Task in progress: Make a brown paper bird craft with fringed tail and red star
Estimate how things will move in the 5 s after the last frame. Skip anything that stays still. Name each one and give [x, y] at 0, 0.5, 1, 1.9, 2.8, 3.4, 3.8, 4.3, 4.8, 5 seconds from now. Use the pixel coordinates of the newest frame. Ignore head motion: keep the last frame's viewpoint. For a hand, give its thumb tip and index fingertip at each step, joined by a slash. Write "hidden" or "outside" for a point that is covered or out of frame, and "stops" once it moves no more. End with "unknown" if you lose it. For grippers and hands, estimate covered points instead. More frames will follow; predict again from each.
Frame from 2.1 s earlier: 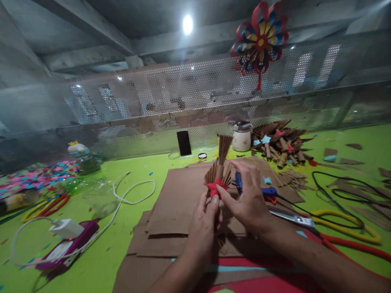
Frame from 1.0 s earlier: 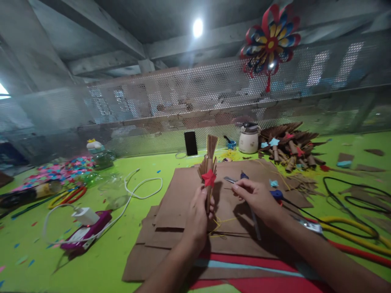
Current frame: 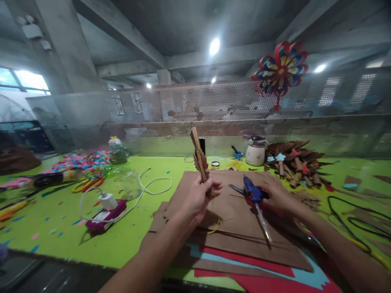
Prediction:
brown paper bird with red star: [201, 162] [210, 166] [213, 171] [213, 172] [214, 172] [215, 172] [215, 172] stops
blue hot glue gun: [252, 191] [249, 185] [244, 193] [245, 197] stops
left hand: [215, 180]/[213, 178] [219, 182]/[218, 182] [221, 185]/[221, 187] [220, 188]/[221, 191] [216, 184]/[219, 194] [216, 185]/[219, 194] [216, 185]/[220, 194] [216, 186]/[219, 197] [216, 186]/[219, 196] [216, 186]/[218, 193]
right hand: [261, 197]/[252, 189] [252, 198]/[245, 197] [247, 206]/[238, 198] [252, 221]/[242, 207] [250, 213]/[246, 213] [245, 209]/[245, 211] [246, 206]/[246, 212] [245, 208]/[242, 205] [246, 211]/[245, 211] [245, 210]/[242, 210]

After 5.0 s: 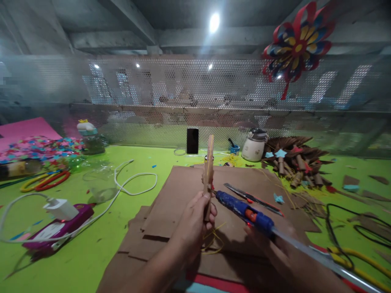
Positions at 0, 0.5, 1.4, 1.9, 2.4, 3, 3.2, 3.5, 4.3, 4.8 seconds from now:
brown paper bird with red star: [208, 177] [205, 173] [235, 182] [238, 183] [236, 185] [237, 186] [235, 188] [234, 189] [230, 191] [225, 187]
blue hot glue gun: [246, 213] [247, 201] [255, 215] stops
left hand: [212, 194]/[214, 203] [208, 192]/[211, 197] [223, 208]/[226, 198] [227, 209]/[230, 200] [228, 210]/[232, 207] [228, 210]/[233, 208] [229, 211]/[235, 210] [230, 210]/[233, 214] [227, 208]/[229, 213] [228, 209]/[232, 209]
right hand: [253, 232]/[245, 228] [255, 210]/[246, 203] [243, 191]/[250, 182] [248, 188]/[250, 188] [247, 189]/[251, 188] [246, 189]/[249, 186] [246, 188]/[250, 186] [244, 189]/[247, 188] [239, 211]/[238, 211] [234, 218]/[230, 203]

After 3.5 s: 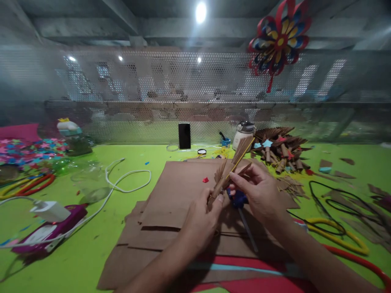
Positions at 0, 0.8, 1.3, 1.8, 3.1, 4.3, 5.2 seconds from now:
brown paper bird with red star: [224, 177] [220, 179] [216, 176] [215, 175] [215, 176] [213, 172] [214, 173]
left hand: [221, 196]/[224, 200] [218, 195]/[221, 199] [219, 195]/[223, 195] [217, 194]/[221, 189] [218, 193]/[221, 191] [215, 191]/[217, 191] [220, 195]/[219, 190]
right hand: [232, 176]/[235, 175] [229, 195]/[227, 195] [225, 203]/[220, 189] [222, 208]/[219, 186] [217, 227]/[220, 189] [217, 223]/[222, 187] [213, 225]/[218, 188]

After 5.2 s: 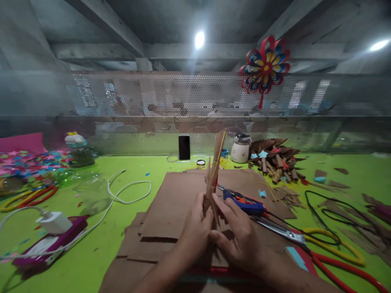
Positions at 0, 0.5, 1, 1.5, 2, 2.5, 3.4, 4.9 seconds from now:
brown paper bird with red star: [212, 182] [215, 181] [234, 194] [230, 194] [213, 182] [204, 175] [208, 182] [206, 179]
blue hot glue gun: [239, 203] [239, 203] [239, 203] [239, 203] [239, 203] [233, 205] [249, 202] [243, 198]
left hand: [217, 203]/[217, 199] [214, 197]/[221, 199] [223, 212]/[238, 220] [231, 211]/[230, 217] [217, 197]/[214, 202] [207, 191]/[212, 194] [210, 195]/[214, 206] [209, 195]/[212, 202]
right hand: [212, 234]/[215, 197] [235, 193]/[230, 187] [250, 173]/[241, 173] [242, 174]/[238, 182] [238, 195]/[235, 196] [247, 211]/[238, 207] [251, 215]/[242, 218] [249, 211]/[251, 225]

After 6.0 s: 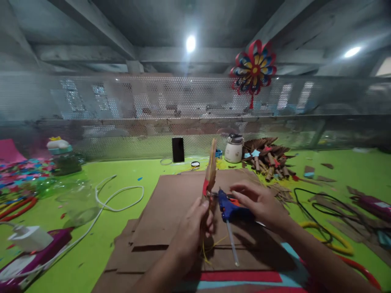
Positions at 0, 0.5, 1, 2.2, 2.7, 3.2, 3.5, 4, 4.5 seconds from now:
brown paper bird with red star: [208, 183] [218, 191] [213, 189] [218, 191] stops
left hand: [209, 202]/[214, 209] [221, 211]/[221, 215] [217, 206]/[218, 219] [214, 207]/[222, 222] [214, 206]/[226, 212] [215, 207]/[227, 210] [214, 208]/[226, 215] [214, 207]/[227, 212] [214, 207]/[226, 208]
right hand: [235, 195]/[229, 191] [233, 186]/[231, 188] [229, 207]/[224, 202] [228, 220]/[219, 204] [227, 219]/[217, 204] [228, 221]/[217, 204] stops

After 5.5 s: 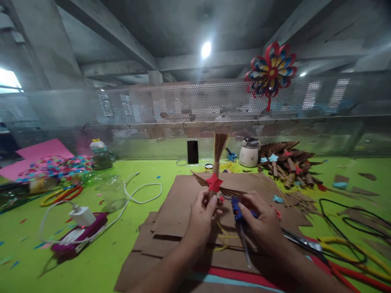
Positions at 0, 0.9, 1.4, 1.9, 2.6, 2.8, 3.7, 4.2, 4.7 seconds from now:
brown paper bird with red star: [214, 181] [203, 180] [208, 181] [210, 182] [214, 183] [215, 183] [300, 137] hidden hidden
left hand: [220, 196]/[218, 195] [210, 193]/[207, 192] [213, 196]/[209, 196] [216, 197]/[213, 195] [222, 200]/[217, 195] [222, 200]/[219, 195] [221, 198]/[218, 200] [229, 205]/[221, 196] [223, 199]/[219, 202]
right hand: [240, 205]/[235, 200] [229, 218]/[230, 229] [226, 221]/[226, 231] [224, 221]/[224, 230] [217, 216]/[213, 212] [212, 212]/[211, 210] [295, 152]/[290, 151] unknown

